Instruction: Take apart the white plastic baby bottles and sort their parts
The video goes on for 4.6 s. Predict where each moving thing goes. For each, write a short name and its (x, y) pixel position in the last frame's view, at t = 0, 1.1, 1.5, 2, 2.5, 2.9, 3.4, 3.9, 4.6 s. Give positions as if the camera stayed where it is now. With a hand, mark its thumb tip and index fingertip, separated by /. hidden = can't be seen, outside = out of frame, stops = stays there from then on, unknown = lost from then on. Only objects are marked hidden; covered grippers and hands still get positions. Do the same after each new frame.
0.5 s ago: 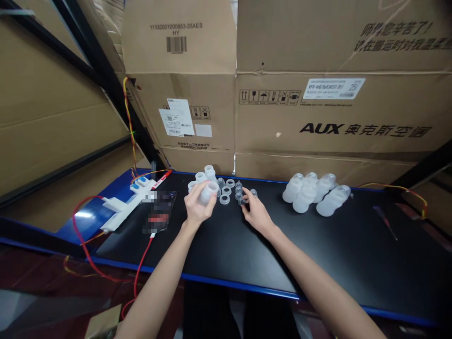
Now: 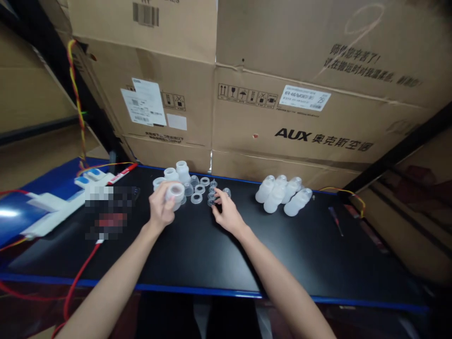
white plastic bottle body: (173, 197) (169, 201) (161, 198) (132, 193) (142, 200) (150, 205) stops
clear dome cap: (227, 193) (224, 202) (224, 203) (223, 201) (224, 201) (224, 200) (221, 206) (174, 209) hidden
white screw ring: (177, 190) (177, 190) (168, 187) (138, 183) (131, 186) (124, 189) (117, 193) (146, 194) (182, 196)
left hand: (174, 197)/(181, 189) (177, 197)/(178, 187) (176, 191)/(163, 183) (150, 184)/(135, 180) unknown
right hand: (215, 208)/(213, 191) (225, 207)/(223, 191) (224, 207)/(221, 194) (223, 207)/(222, 193) (222, 208)/(222, 193) (222, 208)/(222, 193) (218, 204)/(221, 198) (173, 212)/(174, 200) (247, 191)/(245, 185)

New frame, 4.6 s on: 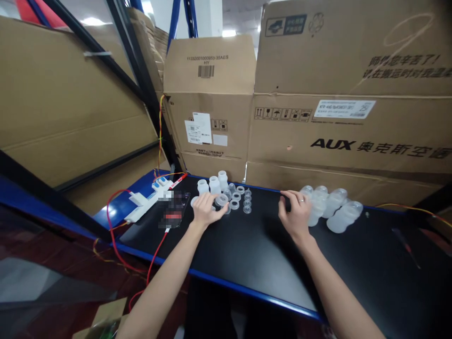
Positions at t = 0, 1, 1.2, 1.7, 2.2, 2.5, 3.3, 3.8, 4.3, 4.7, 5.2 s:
white plastic bottle body: (196, 202) (205, 206) (206, 206) (201, 194) (188, 191) (194, 195) (195, 194) (194, 193) (198, 196) (203, 198) (202, 200)
clear dome cap: hidden (226, 208) (226, 208) (226, 208) (226, 208) (226, 208) (216, 208) stops
white screw ring: (222, 201) (237, 220) (237, 219) (236, 215) stops
white plastic bottle body: (315, 211) (315, 211) (315, 211) (315, 211) (315, 211) (315, 211) (308, 205) (301, 204) (284, 213) (282, 213) (268, 214)
clear dome cap: (321, 193) (321, 193) (321, 193) (321, 193) (321, 193) (321, 193) (310, 193) (304, 193) (293, 201) (289, 201) (279, 201)
white screw ring: hidden hidden hidden hidden hidden hidden hidden hidden (290, 205) (287, 206) (277, 205)
left hand: (226, 203)/(219, 200) (198, 205)/(204, 199) (201, 210)/(209, 201) (204, 197)/(197, 191) (192, 191)/(184, 187) (196, 193)/(189, 189) (217, 204)/(217, 204) (202, 192)/(193, 181) (204, 190)/(202, 179) (208, 192)/(203, 181) (264, 213)/(260, 191)
right hand: (283, 199)/(280, 193) (241, 224)/(237, 221) (239, 225)/(236, 222) (237, 227)/(234, 221) (237, 227)/(235, 219) (255, 211)/(253, 203) (305, 197)/(310, 188) (295, 195)/(304, 188) (284, 197)/(291, 189) (279, 199)/(292, 189) (274, 199)/(279, 192)

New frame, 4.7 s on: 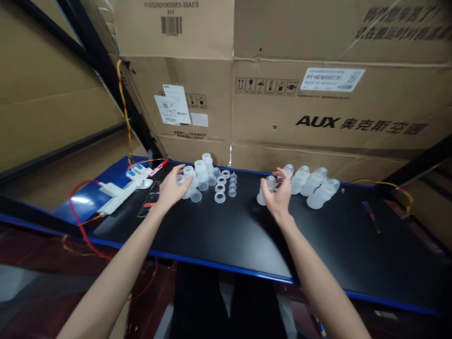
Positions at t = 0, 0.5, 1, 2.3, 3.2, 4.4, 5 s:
white plastic bottle body: (265, 194) (252, 196) (249, 204) (252, 213) (254, 210) (211, 225) (181, 210)
clear dome cap: (271, 183) (262, 183) (267, 182) (281, 198) hidden hidden (246, 200)
white screw ring: (269, 187) (258, 187) (260, 189) (263, 199) (260, 199) (220, 222) (212, 214)
clear silicone nipple: hidden hidden (266, 183) (268, 194) (272, 200) (232, 198) (231, 200)
left hand: (189, 178)/(183, 166) (247, 196)/(242, 174) (251, 202)/(261, 207) (258, 220)/(264, 214) (260, 217)/(265, 204) (215, 230)/(214, 211) (185, 220)/(178, 215)
right hand: (262, 181)/(274, 170) (256, 182)/(262, 174) (269, 178)/(263, 171) (266, 203)/(267, 193) (264, 199)/(260, 203) (234, 201)/(232, 193) (240, 202)/(241, 188)

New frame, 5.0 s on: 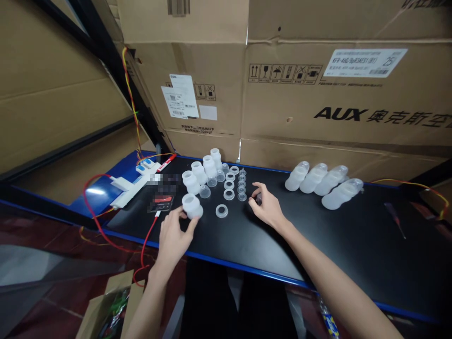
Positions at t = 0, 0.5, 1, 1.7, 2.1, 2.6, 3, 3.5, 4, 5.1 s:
white plastic bottle body: (192, 206) (182, 194) (176, 193) stops
clear dome cap: (258, 198) (261, 197) (258, 198) (250, 199) (207, 211) (187, 205) (184, 199) stops
white screw ring: (222, 211) (222, 211) (222, 210) (229, 206) stops
white plastic bottle body: (295, 178) (295, 178) (295, 178) (295, 178) (295, 178) (296, 178) (269, 190) (273, 197) (263, 194) (270, 198)
clear dome cap: (304, 167) (304, 167) (304, 167) (304, 167) (304, 167) (303, 168) (279, 176) (284, 175) (273, 173) (283, 180)
white screw ring with nipple: (301, 170) (301, 170) (301, 170) (301, 170) (301, 170) (301, 172) (275, 181) (279, 182) (270, 180) (279, 185)
left hand: (196, 216)/(188, 211) (189, 199)/(168, 187) (219, 222)/(221, 214) (228, 220)/(231, 204) (207, 213)/(204, 205) (196, 200)/(188, 190) (266, 206)/(258, 186) (278, 198)/(274, 199) (269, 190)/(268, 197) (272, 197)/(271, 201)
right hand: (252, 199)/(252, 185) (257, 201)/(256, 188) (252, 198)/(255, 182) (253, 201)/(250, 189) (252, 200)/(250, 187) (295, 173)/(308, 165) (276, 181)/(283, 173) (285, 178)/(279, 172) (282, 176)/(275, 177) (281, 176)/(279, 171)

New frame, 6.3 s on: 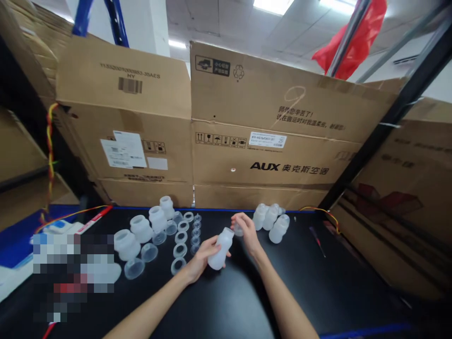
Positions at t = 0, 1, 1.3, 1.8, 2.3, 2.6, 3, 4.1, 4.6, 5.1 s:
white plastic bottle body: (220, 250) (226, 241) (229, 223) (216, 211) (212, 208) stops
clear dome cap: (239, 228) (240, 226) (245, 224) (232, 228) (234, 228) (237, 222) (231, 226) (233, 231) (235, 239) (235, 239)
white screw ring with nipple: (237, 231) (238, 228) (242, 225) (229, 231) (231, 231) (233, 223) (227, 228) (228, 234) (231, 242) (230, 243)
left hand: (226, 246)/(231, 245) (231, 248)/(227, 236) (233, 229)/(228, 221) (219, 215)/(209, 207) (216, 216)/(202, 205) (233, 226)/(229, 224) (230, 232)/(230, 232) (227, 233)/(227, 239) (230, 239)/(232, 245) (232, 245)/(231, 246)
right hand: (239, 217)/(236, 221) (242, 219)/(238, 216) (246, 220)/(246, 214) (231, 227)/(232, 220) (231, 226)/(233, 220) (238, 220)/(239, 218) (231, 226)/(232, 222) (232, 227)/(231, 222) (231, 228)/(236, 237) (232, 231)/(233, 237)

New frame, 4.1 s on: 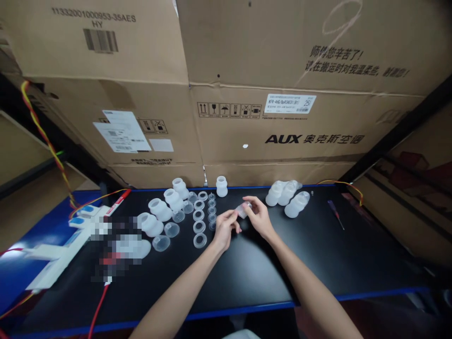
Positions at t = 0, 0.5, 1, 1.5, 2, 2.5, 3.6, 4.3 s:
clear dome cap: (245, 208) (248, 215) (247, 215) (248, 218) (245, 220) (244, 219) (241, 215) (251, 205)
white screw ring with nipple: (241, 211) (244, 217) (243, 219) (245, 222) (244, 224) (242, 221) (239, 217) (230, 203)
left hand: (239, 210)/(239, 215) (243, 215)/(244, 220) (245, 221)/(243, 221) (244, 224)/(239, 227) (241, 226)/(239, 226) (240, 225)/(236, 225) (243, 211)/(240, 216) (227, 200)/(226, 207)
right hand: (244, 204)/(243, 200) (243, 205)/(248, 213) (244, 207)/(245, 213) (244, 213)/(249, 219) (242, 214)/(247, 218) (240, 213)/(246, 216) (241, 203)/(243, 214) (247, 205)/(250, 195)

